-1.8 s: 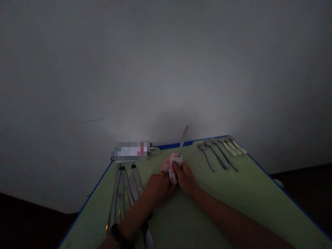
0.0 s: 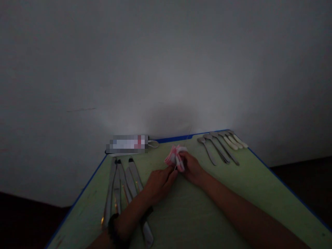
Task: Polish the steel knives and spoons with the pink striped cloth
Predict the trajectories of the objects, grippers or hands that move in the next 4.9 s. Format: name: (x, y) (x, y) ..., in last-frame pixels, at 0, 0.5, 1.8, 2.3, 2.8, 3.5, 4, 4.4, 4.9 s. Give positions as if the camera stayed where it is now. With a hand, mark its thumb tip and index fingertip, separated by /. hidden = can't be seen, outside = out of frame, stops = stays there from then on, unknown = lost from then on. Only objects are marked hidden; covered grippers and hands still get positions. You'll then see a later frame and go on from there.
pink striped cloth: (176, 157) (176, 157) (177, 155) (177, 158) (176, 157) (182, 151) (176, 155) (192, 143) (194, 140)
steel table knife: (180, 158) (180, 154) (180, 156) (180, 156) (181, 154) (181, 158) (178, 156) (187, 160) (187, 157)
left hand: (176, 171)/(176, 176) (178, 174)/(175, 177) (176, 177)/(176, 178) (184, 182)/(180, 180) (184, 181)/(179, 180) (176, 179)/(179, 181) (176, 172)/(177, 169) (179, 176)/(179, 178) (178, 173)/(178, 182)
right hand: (180, 154)/(180, 156) (179, 150)/(178, 155) (181, 148)/(180, 152) (179, 151)/(176, 156) (179, 151)/(176, 154) (185, 145)/(184, 147) (180, 149)/(178, 153) (195, 136)/(190, 140) (202, 132)/(196, 142)

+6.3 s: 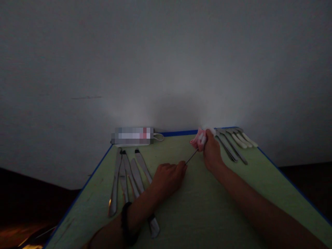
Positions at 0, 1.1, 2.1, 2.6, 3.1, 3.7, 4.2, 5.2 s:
pink striped cloth: (201, 139) (190, 141) (188, 166) stops
steel table knife: (194, 154) (171, 134) (187, 140) (196, 137) (205, 151) (203, 155) (207, 153) (208, 154)
left hand: (185, 168)/(184, 168) (167, 153)/(170, 160) (182, 161)/(184, 164) (182, 162)/(187, 158) (184, 166)/(189, 159) (182, 169)/(190, 157) (182, 169)/(189, 158) (182, 162)/(184, 160)
right hand: (207, 129)/(201, 141) (194, 132)/(189, 141) (182, 145)/(183, 150) (193, 135)/(194, 143) (199, 149)/(210, 156) (200, 154)/(207, 157) (204, 151)/(210, 151) (193, 144)/(195, 147)

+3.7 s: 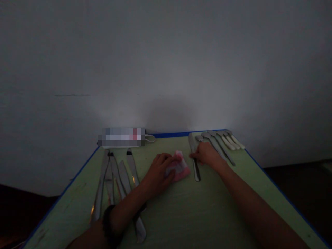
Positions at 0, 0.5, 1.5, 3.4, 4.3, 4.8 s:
pink striped cloth: (178, 167) (178, 167) (178, 167) (165, 174) (175, 158) (185, 138)
steel table knife: (101, 184) (101, 184) (101, 184) (83, 196) (140, 169) (151, 164)
left hand: (172, 172)/(180, 160) (173, 172)/(180, 160) (172, 165)/(175, 162) (98, 185)/(97, 189) (148, 164)/(148, 169) (157, 158)/(160, 159)
right hand: (191, 157)/(198, 160) (195, 153)/(201, 153) (184, 147)/(187, 149) (172, 162)/(177, 158) (182, 146)/(185, 146) (189, 135)/(189, 132)

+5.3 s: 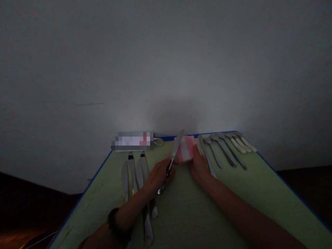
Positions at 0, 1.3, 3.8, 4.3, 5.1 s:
pink striped cloth: (185, 149) (181, 149) (177, 154) (184, 151) (179, 154)
steel table knife: (171, 162) (176, 167) (176, 165) (179, 177) (174, 165)
left hand: (171, 159)/(176, 164) (178, 167)/(179, 171) (179, 168)/(178, 172) (182, 183)/(176, 190) (177, 167)/(178, 175)
right hand: (196, 145)/(188, 145) (186, 149)/(182, 154) (182, 154)/(180, 155) (186, 146)/(185, 150) (181, 154)/(181, 154)

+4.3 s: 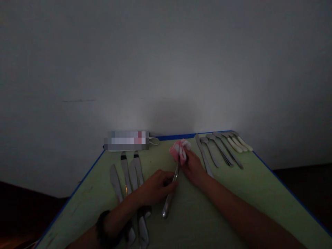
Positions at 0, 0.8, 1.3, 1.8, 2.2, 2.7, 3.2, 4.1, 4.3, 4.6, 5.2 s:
pink striped cloth: (180, 151) (175, 153) (184, 149) (181, 150) (172, 156) (172, 158) (172, 158) (176, 153) stops
steel table knife: (175, 178) (171, 165) (176, 165) (178, 163) (178, 148) (179, 147) (179, 148) (177, 159) (177, 164) (177, 165) (175, 173)
left hand: (178, 184)/(171, 191) (173, 167)/(174, 176) (172, 178)/(181, 174) (177, 195)/(183, 180) (179, 178)/(175, 190) (179, 177)/(176, 188) (178, 176)/(178, 188) (174, 169)/(176, 188) (177, 176)/(177, 194) (175, 171)/(177, 184) (177, 181)/(178, 194)
right hand: (183, 146)/(181, 149) (177, 154)/(178, 154) (185, 145)/(185, 148) (183, 145)/(182, 148) (175, 156)/(174, 154) (174, 159)/(173, 156) (174, 157)/(173, 155) (180, 147)/(178, 150) stops

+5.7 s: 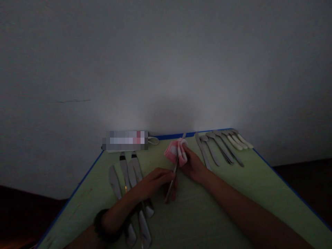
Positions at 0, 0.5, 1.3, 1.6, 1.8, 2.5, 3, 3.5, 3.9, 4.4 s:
pink striped cloth: (177, 151) (175, 151) (175, 152) (179, 150) (180, 149) (183, 147) (181, 148) (197, 138) (187, 146) (185, 150)
steel table knife: (176, 168) (175, 164) (174, 164) (178, 166) (179, 163) (178, 157) (177, 159) (187, 153) (181, 156) (176, 164)
left hand: (176, 175)/(177, 189) (176, 172)/(177, 184) (174, 173)/(178, 182) (176, 189)/(182, 181) (179, 197)/(182, 181) (174, 166)/(175, 177) (175, 164)/(177, 173) (177, 166)/(176, 176) (175, 164)/(175, 174) (171, 165)/(175, 177)
right hand: (181, 143)/(177, 146) (181, 143)/(176, 148) (178, 147)/(177, 151) (183, 143)/(179, 146) (184, 143)/(181, 145) (192, 140)/(187, 140) (187, 149)/(185, 145) (208, 132)/(203, 130) (193, 138)/(188, 139) (191, 144)/(186, 145)

